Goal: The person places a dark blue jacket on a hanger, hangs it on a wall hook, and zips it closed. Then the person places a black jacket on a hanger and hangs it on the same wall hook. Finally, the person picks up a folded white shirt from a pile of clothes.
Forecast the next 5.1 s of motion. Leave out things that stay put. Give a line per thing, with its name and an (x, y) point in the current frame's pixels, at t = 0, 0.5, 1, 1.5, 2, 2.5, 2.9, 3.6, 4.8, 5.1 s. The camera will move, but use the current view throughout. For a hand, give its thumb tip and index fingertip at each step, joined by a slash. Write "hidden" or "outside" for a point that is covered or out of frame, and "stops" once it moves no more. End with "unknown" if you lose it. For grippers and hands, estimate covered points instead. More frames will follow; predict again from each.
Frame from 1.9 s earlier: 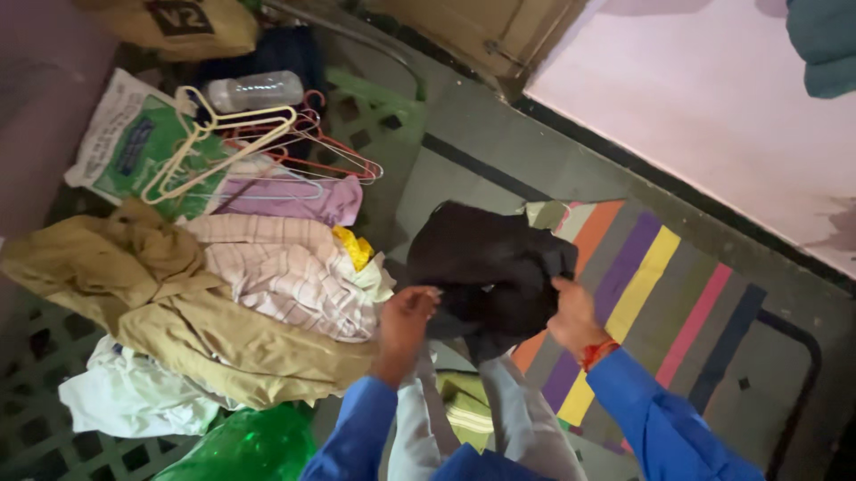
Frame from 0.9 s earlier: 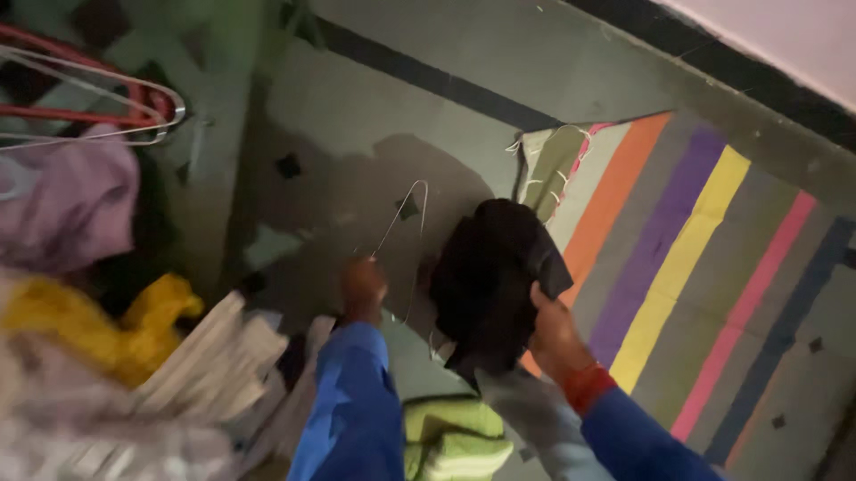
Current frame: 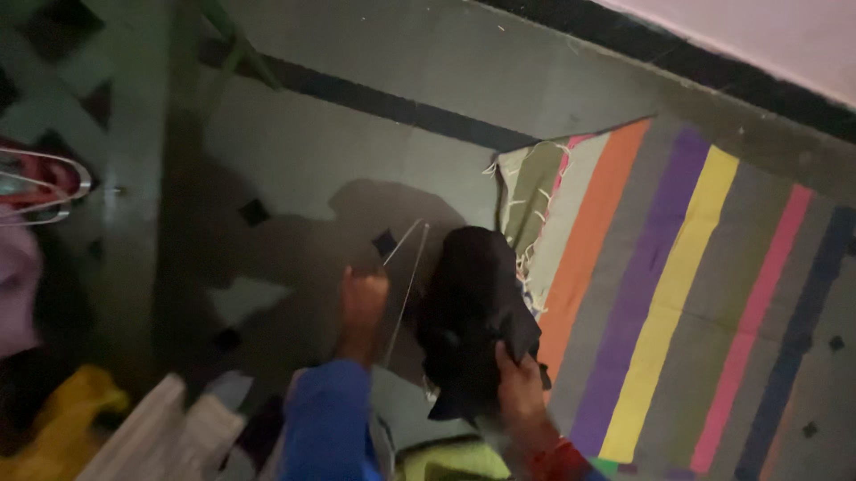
black trousers: (475, 321) (451, 389) outside hidden hidden hidden hidden hidden hidden hidden
silver wire hanger: (395, 291) (315, 363) outside hidden hidden hidden hidden hidden hidden hidden
left hand: (374, 288)/(368, 295) (326, 364)/(309, 317) (105, 472)/(41, 374) outside unknown
right hand: (502, 347)/(497, 345) (506, 416)/(506, 400) outside unknown

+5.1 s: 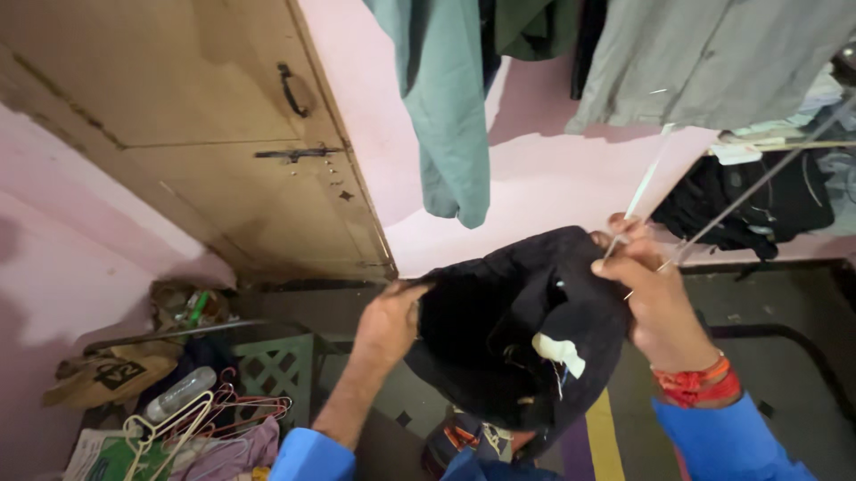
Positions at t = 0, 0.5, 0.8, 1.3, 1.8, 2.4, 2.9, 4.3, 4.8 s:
black trousers: (515, 334) (509, 331) (501, 325) (500, 313) (495, 319) (496, 317) (498, 318) (457, 329) (447, 327)
silver wire hanger: (695, 180) (604, 201) (591, 191) (516, 285) (511, 282) (510, 273) (508, 279) (493, 299) (454, 290)
left hand: (411, 306)/(431, 285) (417, 286)/(416, 260) (401, 296)/(416, 261) (387, 303)/(403, 254) (378, 295)/(411, 258) (409, 286)/(419, 245) (425, 274)/(412, 266) (363, 281)/(364, 266) (342, 273)/(344, 260)
right hand: (603, 269)/(611, 237) (611, 274)/(622, 249) (609, 279)/(618, 256) (616, 275)/(606, 256) (611, 281)/(598, 255) (608, 283)/(601, 259) (609, 287)/(602, 270) (587, 277)/(583, 270) (574, 294)/(547, 263)

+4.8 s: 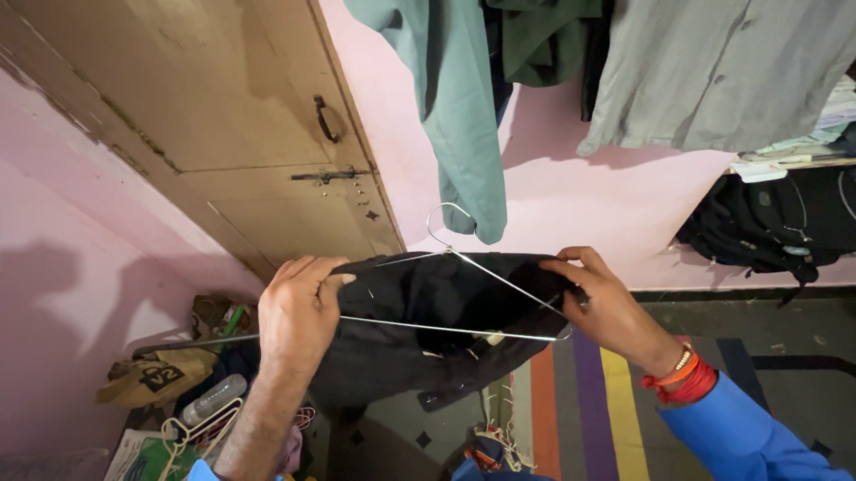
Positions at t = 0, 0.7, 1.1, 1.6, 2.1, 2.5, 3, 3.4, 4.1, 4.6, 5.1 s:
black trousers: (441, 327) (443, 321) (451, 323) (503, 337) (536, 318) (535, 327) (539, 340) (516, 338) (505, 357) (500, 365) (509, 363)
silver wire hanger: (448, 291) (438, 261) (450, 260) (488, 261) (510, 235) (526, 245) (535, 246) (519, 250) (501, 271) (498, 279) (515, 280)
left hand: (339, 274)/(340, 261) (343, 264)/(346, 250) (338, 265)/(340, 252) (405, 274)/(376, 237) (411, 258)/(409, 244) (401, 234)/(423, 208) (425, 256)/(448, 217) (408, 321)/(416, 308) (463, 264)/(460, 250) (449, 245)/(451, 235) (452, 295)/(448, 281)
right hand: (572, 297)/(544, 266) (560, 307)/(546, 270) (616, 256)/(615, 225) (583, 272)/(590, 256) (616, 263)/(612, 240) (626, 263)/(621, 243) (624, 257)/(616, 246) (615, 270)/(612, 252) (603, 292)/(605, 273) (598, 289)/(598, 266) (622, 283)/(628, 266)

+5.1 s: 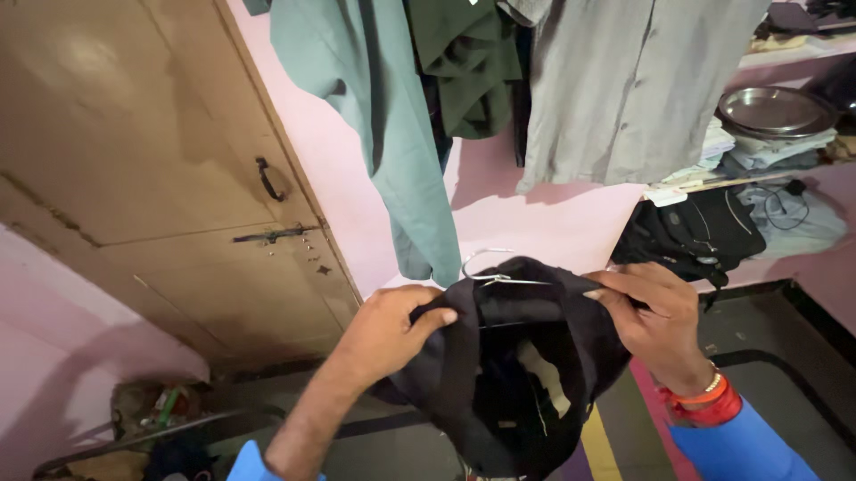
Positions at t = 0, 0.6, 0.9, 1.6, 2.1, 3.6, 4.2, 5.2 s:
black trousers: (511, 371) (491, 315) (499, 314) (491, 331) (531, 379) (740, 278) (828, 279) outside
silver wire hanger: (506, 297) (460, 239) (440, 225) (494, 258) (542, 309) (855, 211) outside outside
left hand: (451, 317)/(444, 306) (403, 251)/(385, 245) (385, 237)/(369, 228) (433, 261)/(419, 250) (478, 307)/(469, 292) (581, 226)/(582, 214) (665, 229)/(664, 207) outside
right hand: (593, 287)/(596, 272) (607, 308)/(604, 276) (660, 288)/(659, 275) (654, 264)/(657, 241) (609, 286)/(590, 276) outside outside outside

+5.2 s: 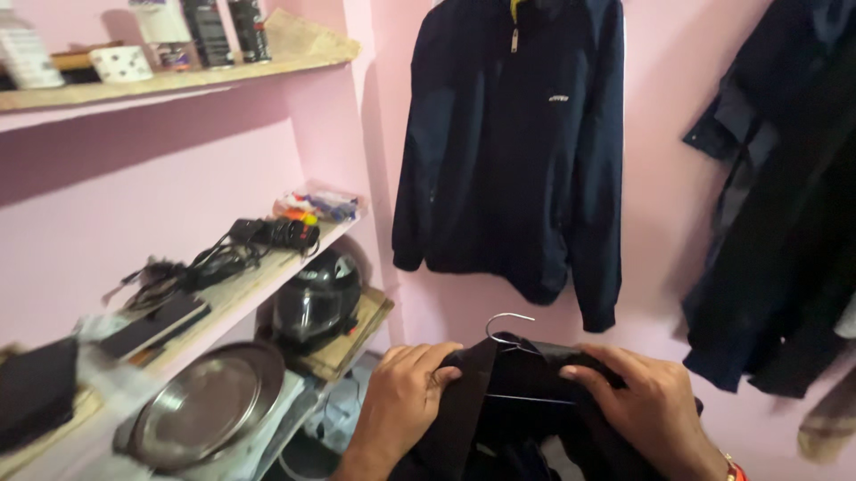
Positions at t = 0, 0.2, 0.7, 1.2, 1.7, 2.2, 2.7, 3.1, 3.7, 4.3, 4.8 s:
black trousers: (515, 421) (518, 349) (507, 219) (510, 145) (519, 82) (520, 69) (522, 68) (523, 68) (516, 86) (506, 84) (506, 87)
silver wire hanger: (519, 367) (520, 297) (507, 179) (509, 97) outside outside outside outside outside outside outside
left hand: (457, 370)/(455, 349) (457, 298)/(461, 284) (461, 178)/(456, 173) (461, 100)/(458, 94) outside outside outside outside outside (474, 111)/(483, 98) (472, 101)/(482, 77)
right hand: (570, 373)/(578, 345) (560, 298)/(576, 277) (547, 183)/(552, 157) (565, 91)/(567, 86) outside outside outside outside (572, 6)/outside (569, 105)/(565, 92) (563, 97)/(563, 82)

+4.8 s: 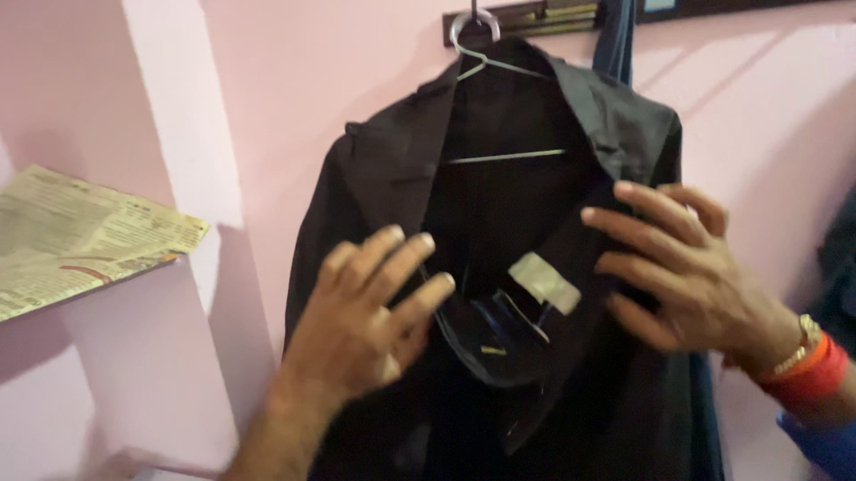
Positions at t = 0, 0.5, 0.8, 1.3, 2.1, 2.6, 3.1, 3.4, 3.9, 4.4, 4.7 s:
left hand: (427, 315)/(448, 280) (494, 336)/(392, 276) (473, 346)/(451, 263) (430, 206)/(355, 185) (422, 225)/(380, 203) (408, 226)/(357, 194) (408, 217)/(375, 199) (393, 193)/(380, 210) (421, 193)/(367, 163) (416, 220)/(407, 143) (409, 215)/(390, 143)
right hand: (613, 303)/(611, 277) (587, 245)/(626, 222) (602, 303)/(594, 255) (587, 181)/(646, 159) (633, 273)/(604, 197) (626, 176)/(669, 159) (607, 185)/(655, 162) (612, 200)/(667, 199) (579, 203)/(644, 105) (600, 205)/(631, 103) (628, 199)/(646, 129)

